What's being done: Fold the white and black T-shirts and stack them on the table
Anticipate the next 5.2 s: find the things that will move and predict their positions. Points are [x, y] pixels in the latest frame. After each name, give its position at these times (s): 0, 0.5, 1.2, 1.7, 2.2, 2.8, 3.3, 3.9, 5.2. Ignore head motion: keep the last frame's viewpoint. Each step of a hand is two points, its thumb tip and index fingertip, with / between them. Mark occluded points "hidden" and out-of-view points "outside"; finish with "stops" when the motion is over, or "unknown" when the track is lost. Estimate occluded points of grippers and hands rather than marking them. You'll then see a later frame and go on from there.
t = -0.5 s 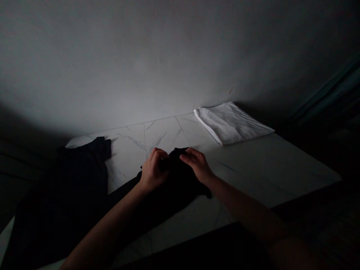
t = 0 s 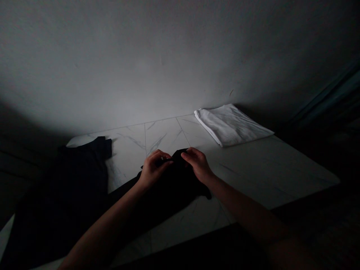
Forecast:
black T-shirt: [159, 199] [159, 199] [155, 192] [152, 197] [152, 197] [151, 197] [154, 194] [156, 192] [155, 185]
left hand: [172, 161]/[170, 160] [173, 163]/[174, 158] [139, 141]/[137, 141] [139, 146]/[138, 142] [152, 156]/[154, 155] [156, 152]/[154, 151] [157, 154]/[156, 151] [161, 153]/[162, 152] [130, 145]/[131, 139]
right hand: [180, 154]/[186, 157] [178, 158]/[185, 157] [180, 158]/[180, 150] [179, 158]/[181, 163] [176, 154]/[178, 154] [168, 155]/[170, 153] [171, 152]/[172, 147] [178, 142]/[177, 148] [188, 117]/[187, 120]

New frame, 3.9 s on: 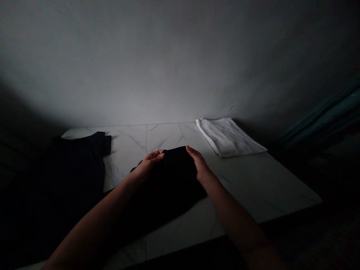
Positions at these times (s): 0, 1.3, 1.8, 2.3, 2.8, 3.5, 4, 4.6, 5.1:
black T-shirt: [157, 195] [157, 187] [159, 98] [155, 71] [163, 101] [169, 155] [167, 162] [169, 164] [172, 164]
left hand: [166, 156]/[166, 155] [137, 144]/[137, 138] [62, 9]/[58, 28] outside [73, 25]/[66, 30] [164, 109]/[154, 108] [171, 143]/[168, 137] [180, 149]/[179, 141] [187, 141]/[183, 139]
right hand: [185, 147]/[182, 153] [196, 124]/[195, 127] outside outside/[247, 2] [236, 25]/[236, 37] [180, 115]/[182, 99] [180, 138]/[172, 137] [197, 115]/[194, 123] [192, 119]/[189, 129]

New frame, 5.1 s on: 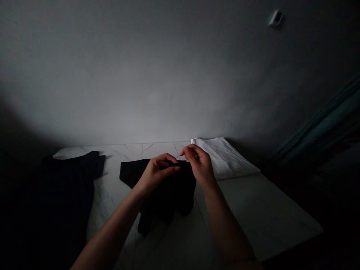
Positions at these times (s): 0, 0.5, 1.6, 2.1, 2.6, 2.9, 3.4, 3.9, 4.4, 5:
black T-shirt: [164, 194] [167, 188] hidden [147, 233] [160, 217] [162, 201] [158, 189] [156, 187] [155, 198] [155, 198]
left hand: [180, 168]/[176, 165] [168, 163]/[168, 164] [63, 58]/[63, 63] unknown
right hand: [184, 148]/[181, 156] [184, 161]/[183, 162] [243, 76]/[246, 76] outside/[359, 95] [215, 121]/[217, 121] [185, 148]/[187, 149] [180, 144]/[180, 144] [177, 140]/[177, 142] [193, 132]/[192, 131] [201, 196]/[201, 201]

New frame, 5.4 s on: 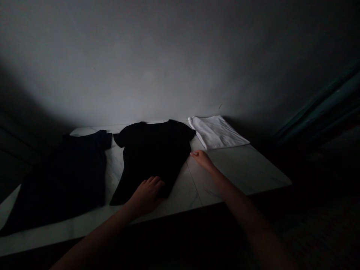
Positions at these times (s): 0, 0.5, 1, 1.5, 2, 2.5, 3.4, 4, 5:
black T-shirt: [153, 160] [153, 161] [146, 147] [147, 148] [158, 161] [162, 160] [160, 160] [155, 163] [159, 167]
left hand: [160, 195]/[163, 186] [134, 203]/[137, 194] [125, 181]/[124, 179] [127, 183]/[127, 179] [126, 197]/[129, 197] [114, 203]/[122, 198] [119, 189]/[115, 186] [105, 199]/[106, 194] [155, 164]/[151, 154]
right hand: [190, 154]/[193, 157] [181, 147]/[187, 149] [165, 140]/[164, 139] [155, 155]/[159, 151] [206, 172]/[204, 172] [207, 186]/[203, 179] [155, 197]/[161, 179] [219, 184]/[208, 174] [163, 164]/[163, 153]

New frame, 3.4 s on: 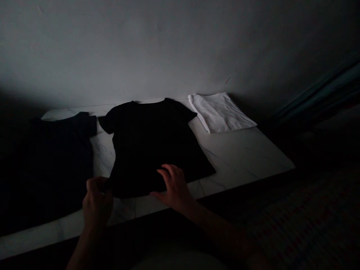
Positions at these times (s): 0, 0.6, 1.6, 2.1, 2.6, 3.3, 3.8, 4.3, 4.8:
left hand: [109, 185]/[104, 182] [94, 196]/[95, 190] [150, 152]/[145, 140] [148, 172]/[147, 154] [136, 218]/[155, 203] [157, 187]/[171, 170] [152, 131]/[151, 120] [131, 113]/[127, 108] [184, 111]/[180, 105]
right hand: [153, 190]/[159, 170] [222, 171]/[210, 161] [160, 152]/[159, 139] [167, 167]/[165, 149] [191, 201]/[175, 193] [162, 153]/[155, 146] [162, 116]/[164, 107] [182, 103]/[183, 101] [190, 113]/[192, 113]

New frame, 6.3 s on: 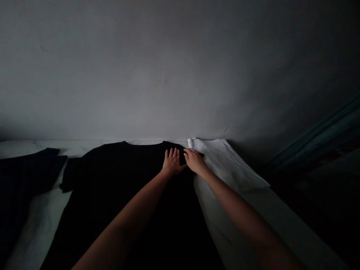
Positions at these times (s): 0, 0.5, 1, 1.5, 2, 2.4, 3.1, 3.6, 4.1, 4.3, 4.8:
black T-shirt: [138, 204] [138, 204] [138, 204] [137, 208] [136, 217] [135, 226] [140, 231] [137, 228] [142, 218] [140, 218] [134, 219]
left hand: [187, 164]/[180, 151] [178, 159]/[177, 151] [78, 156]/[85, 150] [68, 159]/[70, 159] [65, 159]/[59, 158] [66, 159]/[62, 159] [67, 165]/[66, 165] [59, 165]/[62, 160] [53, 167]/[57, 163] [52, 167]/[55, 164] [54, 162]/[54, 157]
right hand: [185, 155]/[182, 152] [179, 152]/[178, 148] [109, 154]/[107, 151] [105, 155]/[110, 147] [100, 155]/[107, 148] [92, 170]/[101, 158] [67, 213]/[75, 189] [87, 181]/[96, 167] [107, 155]/[110, 147] [103, 155]/[107, 147] [109, 152]/[114, 143]

